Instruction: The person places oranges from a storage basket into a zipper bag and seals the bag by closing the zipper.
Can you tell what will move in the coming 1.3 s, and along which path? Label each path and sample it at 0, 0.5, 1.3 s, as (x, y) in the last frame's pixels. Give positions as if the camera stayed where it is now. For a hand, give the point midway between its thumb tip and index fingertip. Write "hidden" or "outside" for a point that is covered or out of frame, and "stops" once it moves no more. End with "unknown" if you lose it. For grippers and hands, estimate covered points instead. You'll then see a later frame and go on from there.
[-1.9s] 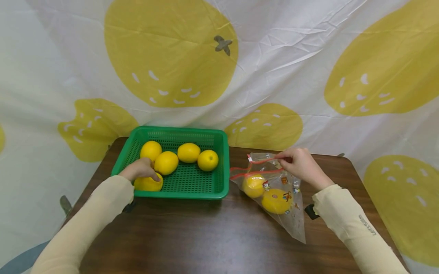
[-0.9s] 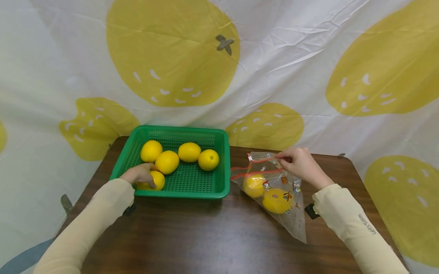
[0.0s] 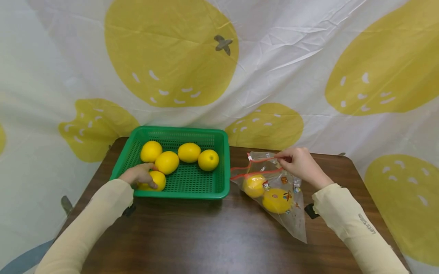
yellow orange: (152, 181) (155, 179) (176, 166)
left hand: (165, 176) (167, 172) (186, 160)

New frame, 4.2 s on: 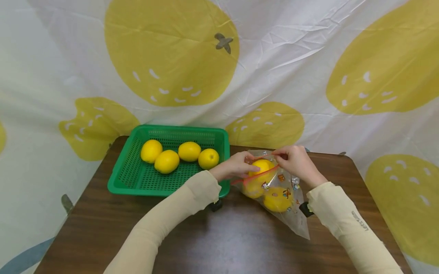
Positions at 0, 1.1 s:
yellow orange: (262, 171) (285, 182)
left hand: (259, 163) (210, 137)

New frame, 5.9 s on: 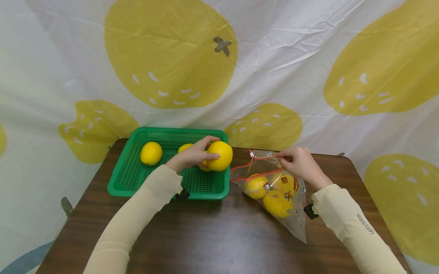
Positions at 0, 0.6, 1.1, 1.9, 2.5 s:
yellow orange: (219, 156) (242, 161) (254, 169) (275, 175) (275, 175)
left hand: (223, 147) (244, 151) (257, 159) (265, 169) (227, 140)

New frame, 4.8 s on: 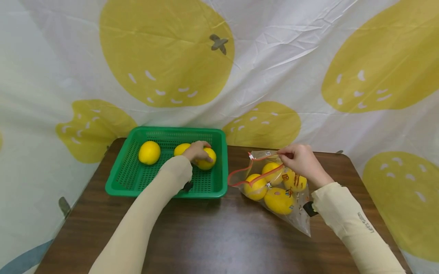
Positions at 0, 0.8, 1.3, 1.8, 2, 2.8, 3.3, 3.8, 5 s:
yellow orange: (205, 158) (213, 153) (229, 154) (247, 165) (251, 168) (267, 178) (273, 172) stops
left hand: (215, 153) (219, 147) (232, 148) (249, 156) (253, 159) (270, 171) (270, 168) (233, 144) (197, 146)

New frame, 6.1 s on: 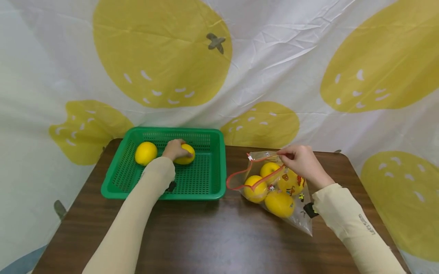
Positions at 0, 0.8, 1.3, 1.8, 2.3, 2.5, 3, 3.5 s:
yellow orange: (184, 154) (203, 150) (221, 156) (237, 165) (251, 172) (256, 173) (268, 181) (273, 189)
left hand: (193, 147) (210, 144) (228, 150) (242, 157) (256, 162) (260, 163) (265, 168) (251, 158)

